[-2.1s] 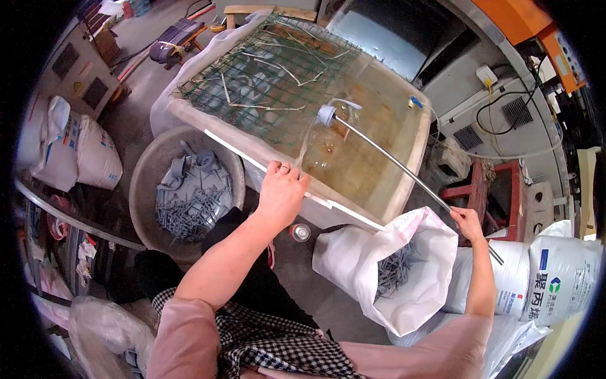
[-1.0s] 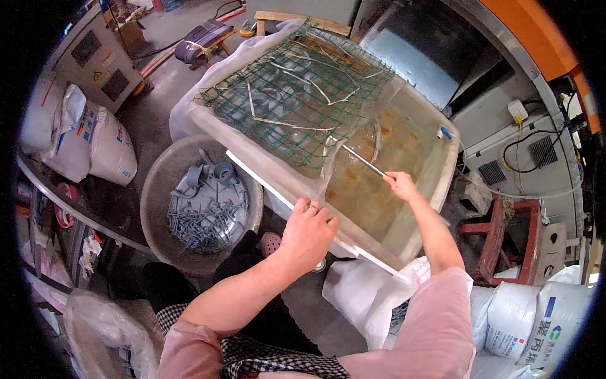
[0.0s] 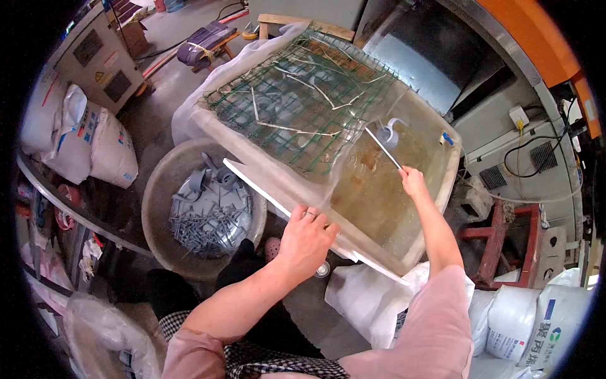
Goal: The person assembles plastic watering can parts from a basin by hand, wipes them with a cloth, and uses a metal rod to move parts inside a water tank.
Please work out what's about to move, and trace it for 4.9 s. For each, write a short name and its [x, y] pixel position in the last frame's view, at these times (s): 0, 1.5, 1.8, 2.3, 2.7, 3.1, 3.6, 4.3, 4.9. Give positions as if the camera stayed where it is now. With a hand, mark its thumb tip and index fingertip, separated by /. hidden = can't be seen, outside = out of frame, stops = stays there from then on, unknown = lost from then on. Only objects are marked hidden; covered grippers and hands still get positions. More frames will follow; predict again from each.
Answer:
long metal rod: [396, 164] [374, 167] [404, 179] [401, 190] [379, 169] [371, 157] [378, 151] [376, 157] [382, 150]
right hand: [402, 170]/[403, 167] [372, 166]/[373, 163] [414, 189]/[414, 184] [410, 199]/[410, 195] [381, 172]/[381, 169] [372, 159]/[374, 157] [377, 155]/[380, 150] [377, 158]/[378, 154] [376, 150]/[379, 145]

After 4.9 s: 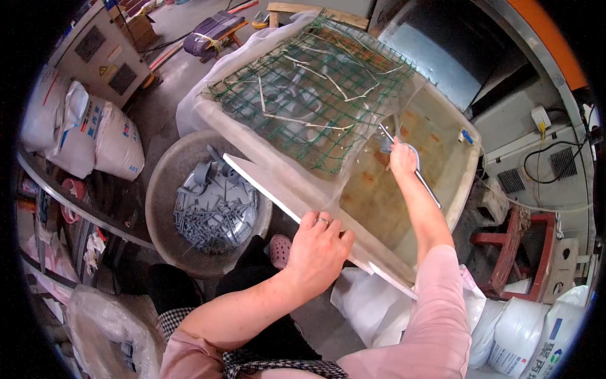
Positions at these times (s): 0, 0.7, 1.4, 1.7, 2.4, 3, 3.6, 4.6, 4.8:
long metal rod: [398, 147] [397, 149] [392, 156] [404, 163] [401, 147] [401, 147] [393, 144] [380, 147] [378, 140]
right hand: [392, 147]/[395, 141] [396, 151]/[398, 144] [390, 158]/[390, 150] [408, 170]/[409, 163] [401, 150]/[402, 146] [401, 149]/[403, 144] [388, 142]/[390, 136] [376, 147]/[377, 142] [374, 138]/[376, 132]

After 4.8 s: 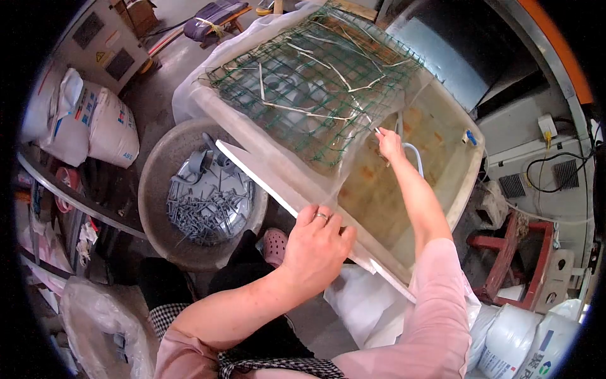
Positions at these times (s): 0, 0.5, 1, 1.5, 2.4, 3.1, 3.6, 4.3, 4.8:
long metal rod: [381, 135] [402, 154] [398, 140] [436, 179] [409, 185] [420, 190] [397, 152] [389, 141] [422, 192]
white plastic board: [308, 222] [314, 225] [311, 220] [315, 228] [319, 227] [321, 233] [315, 227] [311, 224] [313, 229]
right hand: [377, 133]/[379, 127] [403, 157]/[404, 150] [393, 137]/[396, 133] [442, 188]/[443, 180] [412, 190]/[413, 184] [425, 196]/[426, 191] [398, 152]/[400, 150] [385, 140]/[386, 138] [437, 207]/[436, 201]

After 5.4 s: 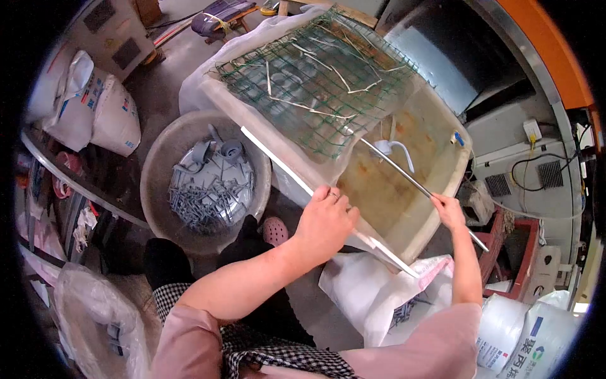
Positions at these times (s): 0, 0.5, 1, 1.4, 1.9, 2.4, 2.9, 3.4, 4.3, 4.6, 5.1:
long metal rod: [419, 186] [388, 189] [374, 172] [399, 208] [370, 192] [454, 262] [449, 249] [411, 194] [462, 222] [493, 210] [408, 103]
white plastic board: [322, 203] [323, 205] [322, 203] [326, 205] [329, 204] [339, 217] [337, 215] [331, 206] [330, 207] [324, 206] [320, 204]
right hand: [434, 199]/[436, 195] [401, 201]/[401, 197] [380, 177]/[379, 173] [428, 234]/[428, 229] [387, 206]/[387, 200] [482, 302]/[482, 298] [463, 274]/[464, 269] [421, 207]/[421, 205] [483, 257]/[485, 246] [512, 246]/[514, 235] [412, 110]/[414, 103]

